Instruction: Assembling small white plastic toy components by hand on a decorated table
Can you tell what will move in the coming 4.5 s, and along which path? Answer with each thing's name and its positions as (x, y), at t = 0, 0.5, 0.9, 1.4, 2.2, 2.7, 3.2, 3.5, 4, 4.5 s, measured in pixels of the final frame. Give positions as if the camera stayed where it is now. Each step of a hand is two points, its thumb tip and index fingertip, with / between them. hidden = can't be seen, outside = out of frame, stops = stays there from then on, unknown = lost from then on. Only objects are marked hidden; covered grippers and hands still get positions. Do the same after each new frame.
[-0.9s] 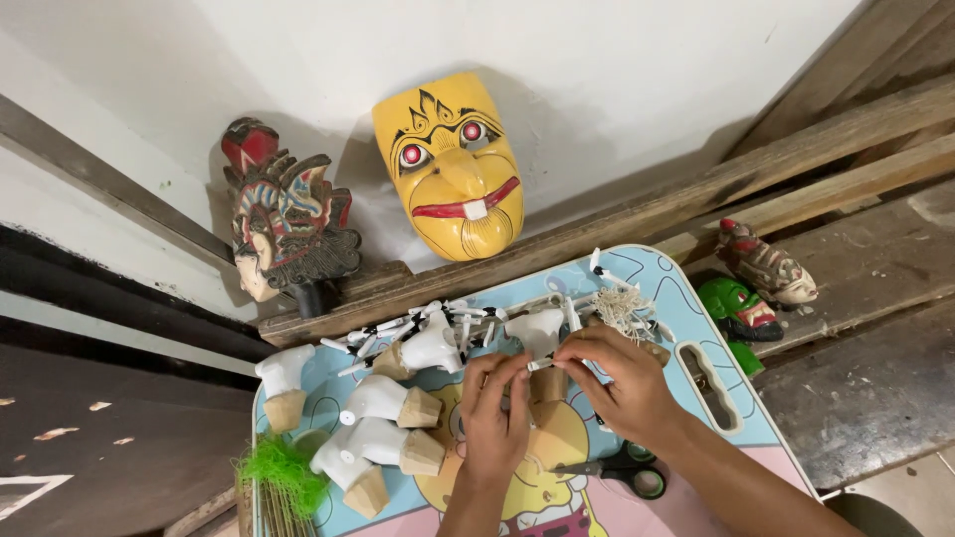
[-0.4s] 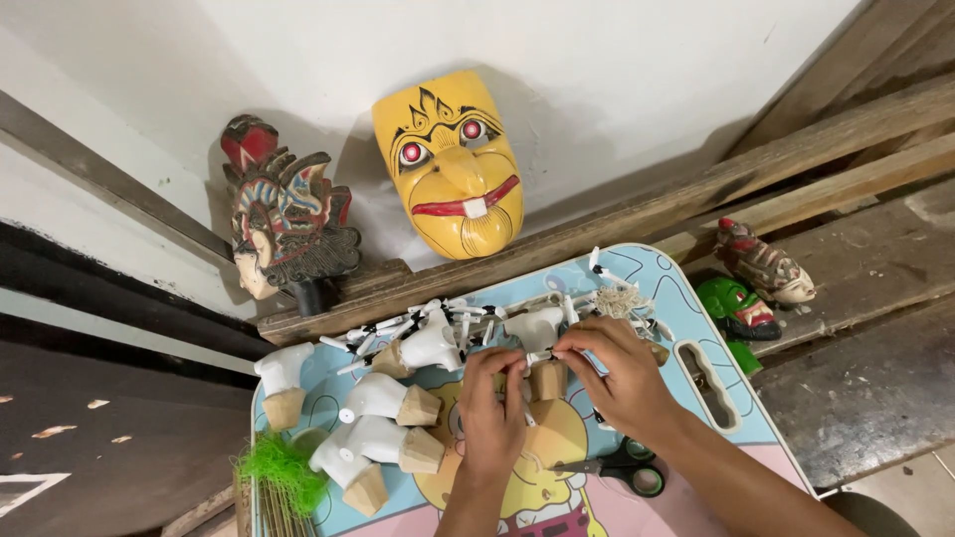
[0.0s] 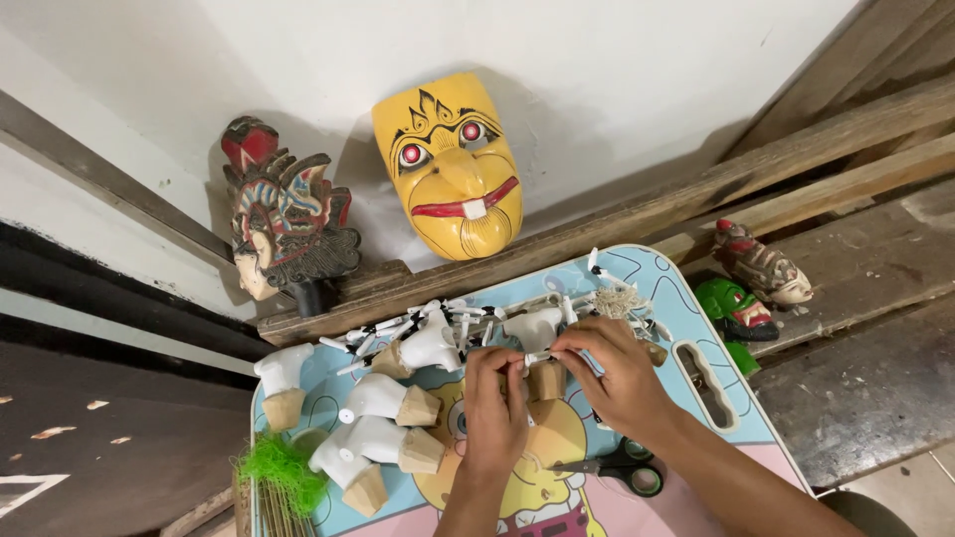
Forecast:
small white jointed puppet arm: (530, 362) (525, 365) (525, 366) (523, 365) (517, 386) (518, 385) (518, 388) (521, 387) (515, 389) (509, 396)
left hand: (514, 365)/(519, 356) (512, 369)/(515, 367) (512, 369)/(514, 370) (511, 367)/(514, 367) (494, 363)/(506, 366) (497, 364)/(513, 369) (500, 368)/(513, 368) (499, 365)/(512, 366) (495, 364)/(507, 369) (482, 364)/(492, 370)

